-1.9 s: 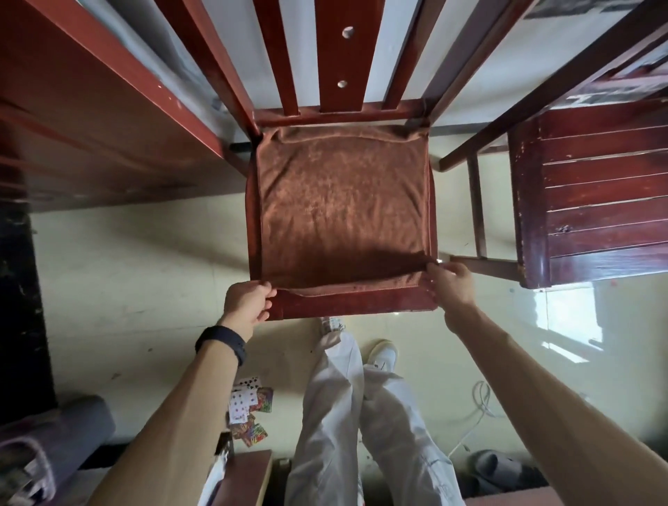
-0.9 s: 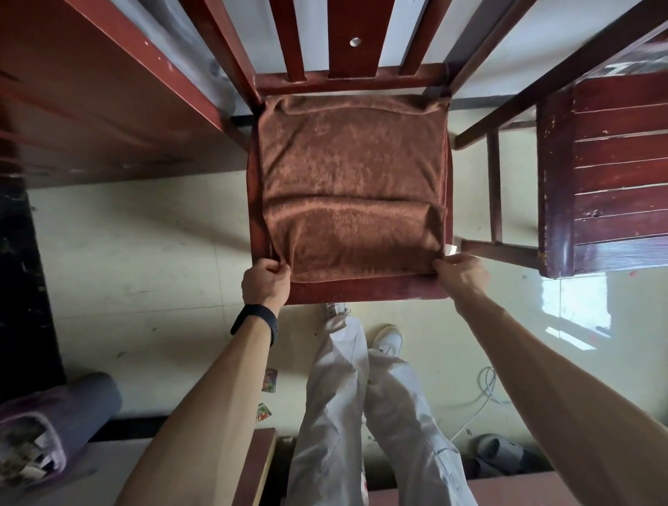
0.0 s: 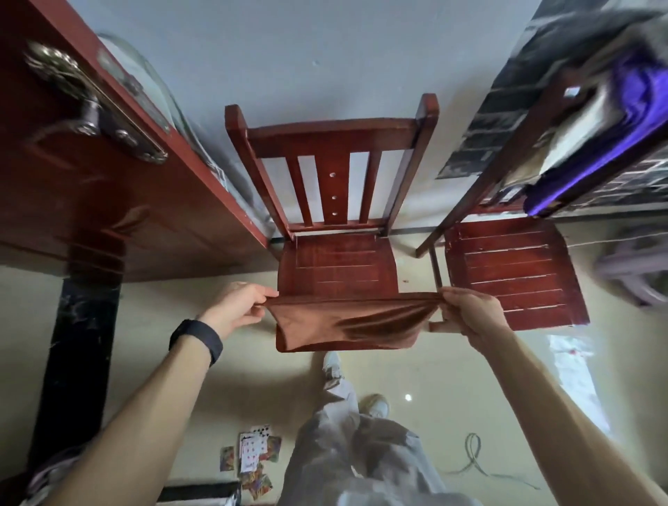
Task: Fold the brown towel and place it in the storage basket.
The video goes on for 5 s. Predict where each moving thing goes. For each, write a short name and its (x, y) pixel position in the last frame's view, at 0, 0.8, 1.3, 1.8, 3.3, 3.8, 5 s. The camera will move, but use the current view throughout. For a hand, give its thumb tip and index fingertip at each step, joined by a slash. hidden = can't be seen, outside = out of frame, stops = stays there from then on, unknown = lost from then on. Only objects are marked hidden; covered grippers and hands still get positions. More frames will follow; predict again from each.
brown towel: (353, 321) (342, 239) (335, 287) (334, 310) (337, 309) (335, 307) (334, 300)
left hand: (259, 301)/(276, 294) (255, 232)/(254, 227) (268, 327)/(271, 327) (284, 340)/(282, 341) (332, 305)/(332, 291) (317, 313)/(316, 306) (287, 280)/(285, 280)
right hand: (442, 300)/(437, 296) (431, 231)/(428, 223) (414, 331)/(409, 326) (393, 348)/(394, 349) (381, 280)/(385, 282) (383, 301)/(385, 302) (382, 276)/(385, 274)

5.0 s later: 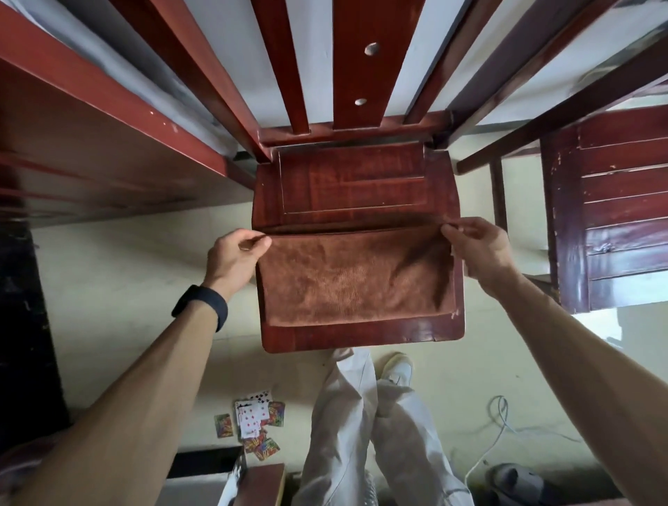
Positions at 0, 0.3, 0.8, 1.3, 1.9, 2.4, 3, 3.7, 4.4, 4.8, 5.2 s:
brown towel: (357, 274) (357, 269) (358, 266) (358, 261) (365, 243) (381, 272) (383, 292) (378, 272) (381, 273) (502, 319) hidden
left hand: (270, 241)/(265, 239) (263, 229)/(262, 230) (266, 226)/(261, 225) (315, 251)/(295, 224) (360, 301)/(347, 304) (377, 356)/(384, 364) (350, 314)/(344, 311) (334, 233)/(326, 245) (348, 258)/(342, 262) (435, 300)/(429, 283) unknown
right hand: (444, 228)/(449, 225) (447, 218)/(445, 216) (448, 213)/(449, 211) (403, 239)/(421, 209) (432, 283)/(449, 284) (456, 327)/(458, 328) (433, 297)/(431, 290) (422, 223)/(424, 233) (408, 256)/(416, 249) (590, 328)/(594, 327) unknown

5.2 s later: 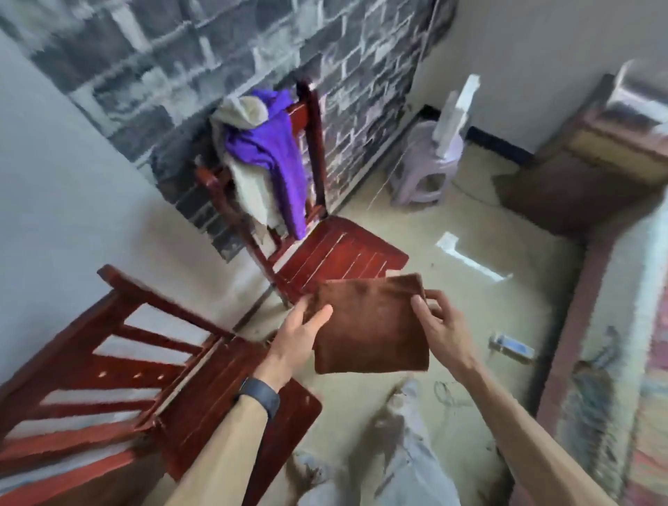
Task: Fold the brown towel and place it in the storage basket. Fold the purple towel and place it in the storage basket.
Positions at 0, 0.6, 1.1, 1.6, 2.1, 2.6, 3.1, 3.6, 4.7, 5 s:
brown towel: (371, 326) outside outside outside outside outside outside (667, 58) outside hidden
left hand: (330, 308)/(333, 301) (585, 165)/(574, 173) (645, 90)/(630, 94) outside/(663, 51) (645, 62)/(636, 66) (632, 72)/(618, 74) (646, 75)/(639, 69) (625, 100)/(621, 90) (547, 44)/(529, 38) (505, 83)/(481, 83)
right hand: (414, 297)/(412, 299) (666, 200)/(662, 200) outside outside outside (666, 93)/(664, 96) outside (639, 102)/(644, 99) (600, 18)/(582, 24) (540, 29)/(521, 33)

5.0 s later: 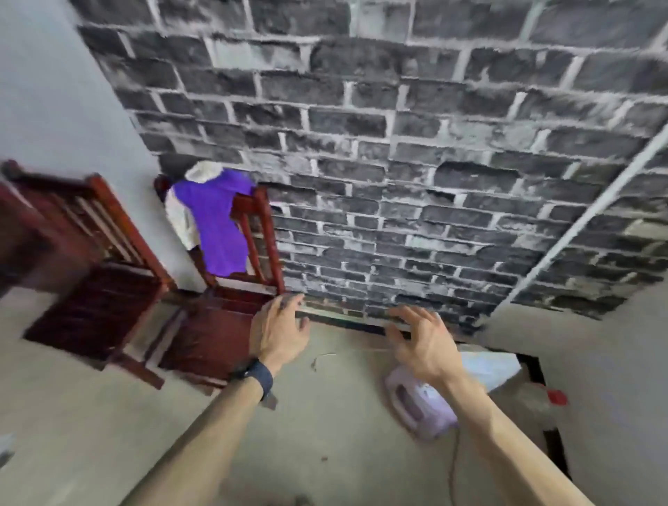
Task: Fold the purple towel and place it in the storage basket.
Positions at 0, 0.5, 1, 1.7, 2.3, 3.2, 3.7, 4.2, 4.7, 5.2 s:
purple towel: (217, 217) (217, 217) (229, 216) (229, 188) (237, 234) (204, 260) (170, 260) (132, 239) (168, 269) (173, 290)
cream patterned towel: (184, 211) (184, 211) (184, 211) (213, 199) (204, 202) stops
left hand: (303, 320)/(301, 300) (159, 234)/(150, 215) (194, 182)/(189, 169) (197, 186)/(202, 185) (207, 197)/(218, 189) (166, 220)/(177, 226) (144, 193)/(165, 194) (88, 168)/(115, 171) (64, 185)/(78, 188) (98, 259)/(106, 262)
right hand: (390, 328)/(387, 315) (234, 234)/(234, 225) (231, 188)/(238, 175) (253, 133)/(249, 135) (219, 156)/(223, 162) (219, 198)/(214, 187) (220, 272)/(225, 305) (160, 271)/(164, 283) (229, 255)/(220, 259) (248, 273)/(236, 265)

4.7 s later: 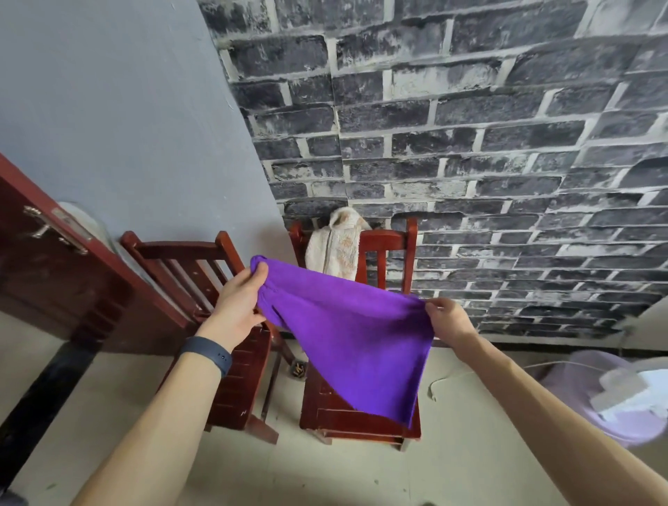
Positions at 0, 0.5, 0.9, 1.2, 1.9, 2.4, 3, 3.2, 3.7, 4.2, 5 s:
purple towel: (360, 334) (356, 353) (316, 386) (255, 360) (314, 359) (345, 368) (361, 407) (365, 377) (360, 355) (362, 358) (361, 361)
left hand: (270, 264)/(277, 263) (282, 335)/(285, 336) (287, 338)/(299, 335) (276, 315)/(290, 316) (253, 300)/(270, 294) (260, 377)/(274, 356) (301, 381)/(287, 391) (314, 349)/(306, 357) (330, 341)/(317, 327) (320, 392)/(318, 403) (320, 395)/(314, 394)
right hand: (428, 307)/(419, 313) (459, 325)/(443, 318) (420, 356)/(417, 357) (364, 366)/(364, 385) (383, 361)/(381, 371) (429, 350)/(423, 350) (435, 372)/(432, 368) (424, 349)/(422, 349) (400, 350)/(412, 334) (410, 393)/(416, 396) (415, 400)/(421, 398)

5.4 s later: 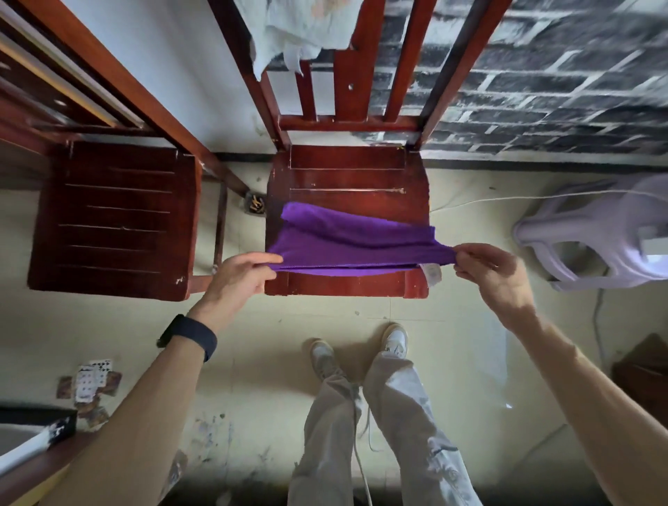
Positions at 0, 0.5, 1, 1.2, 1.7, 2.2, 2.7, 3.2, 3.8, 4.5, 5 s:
purple towel: (355, 242) (350, 239) (358, 191) (344, 216) (354, 199) (352, 176) (347, 258) (351, 245) (352, 236) (350, 237) (351, 231)
left hand: (276, 271)/(284, 260) (230, 171)/(225, 168) (222, 170)/(216, 167) (222, 179)/(215, 173) (218, 135)/(211, 127) (241, 207)/(239, 198) (270, 294)/(270, 289) (283, 208)/(281, 214) (281, 197)/(280, 202) (320, 208)/(317, 202) (318, 193)/(318, 191)
right hand: (458, 260)/(453, 251) (512, 190)/(502, 193) (500, 204)/(502, 198) (491, 235)/(469, 211) (519, 161)/(505, 152) (502, 207)/(492, 197) (437, 304)/(433, 302) (422, 215)/(422, 221) (423, 207)/(424, 212) (376, 218)/(381, 209) (382, 201)/(385, 200)

